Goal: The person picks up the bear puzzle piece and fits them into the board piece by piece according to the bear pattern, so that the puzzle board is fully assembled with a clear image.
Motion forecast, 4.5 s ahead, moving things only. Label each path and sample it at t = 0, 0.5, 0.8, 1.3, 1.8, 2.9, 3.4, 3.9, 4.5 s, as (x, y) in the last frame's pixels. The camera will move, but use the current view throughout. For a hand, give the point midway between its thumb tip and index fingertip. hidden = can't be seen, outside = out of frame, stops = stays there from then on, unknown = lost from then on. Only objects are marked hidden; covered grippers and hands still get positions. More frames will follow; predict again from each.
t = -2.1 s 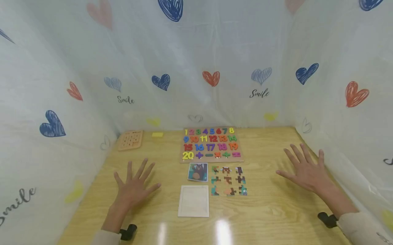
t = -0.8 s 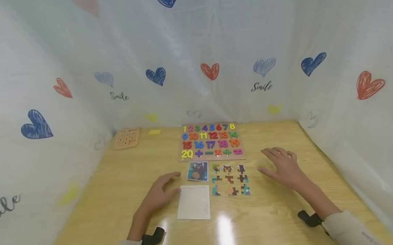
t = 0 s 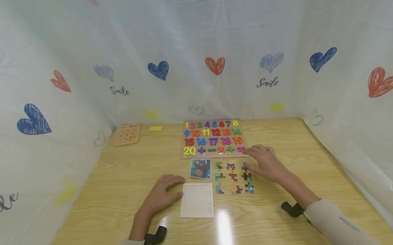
right hand: (243, 160) (234, 162) (228, 163) (223, 164) (220, 165) (220, 164) (221, 163) (221, 165) (218, 170)

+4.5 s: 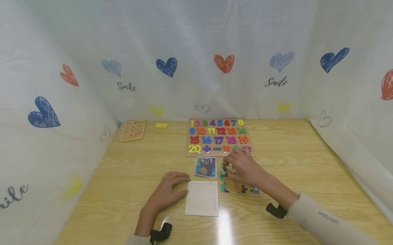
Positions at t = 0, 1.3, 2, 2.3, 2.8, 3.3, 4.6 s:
green and brown corner jigsaw piece: (225, 167) (218, 176) (210, 181) (208, 182) (205, 183) (201, 185) (195, 188)
right hand: (225, 169) (217, 181) (210, 185) (207, 187) (203, 187) (200, 187) (195, 190)

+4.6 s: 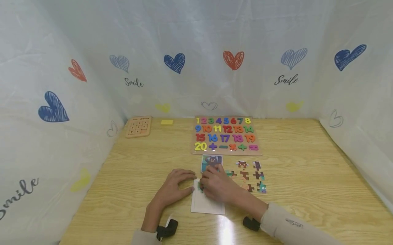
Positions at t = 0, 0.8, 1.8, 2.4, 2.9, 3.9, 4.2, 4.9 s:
right hand: (201, 188) (202, 185) (229, 169) (237, 164) (242, 163) stops

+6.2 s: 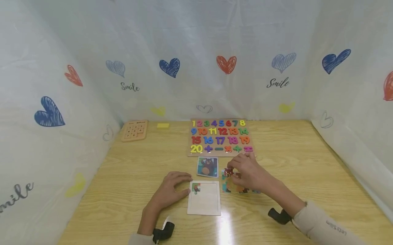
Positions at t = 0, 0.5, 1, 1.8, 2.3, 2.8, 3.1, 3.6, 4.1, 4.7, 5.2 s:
bear face jigsaw piece: (228, 171) (223, 175) (217, 179) (211, 182) (207, 184) (206, 185) stops
right hand: (229, 175) (223, 179) (217, 183) (211, 185) (207, 187) (206, 188) (205, 189) (202, 189) (204, 187) (220, 177) (232, 172)

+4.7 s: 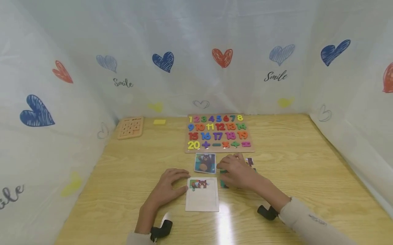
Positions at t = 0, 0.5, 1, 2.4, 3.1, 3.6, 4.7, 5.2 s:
dark purple corner jigsaw piece: (249, 161) hidden hidden (250, 160) (250, 160) (249, 160) (243, 165) (238, 169)
right hand: (218, 174) (230, 169) (239, 166) (249, 161) (250, 161) (250, 160) (243, 166) (236, 171)

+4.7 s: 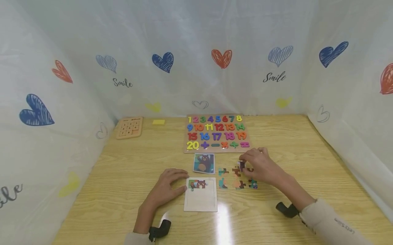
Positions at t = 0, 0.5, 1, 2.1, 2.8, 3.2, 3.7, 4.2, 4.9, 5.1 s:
dark purple corner jigsaw piece: (242, 165) (236, 169) (232, 173) (220, 178) (214, 181) (213, 181) (211, 182) stops
right hand: (241, 166) (235, 171) (231, 174) (218, 180) (212, 183) (210, 184) stops

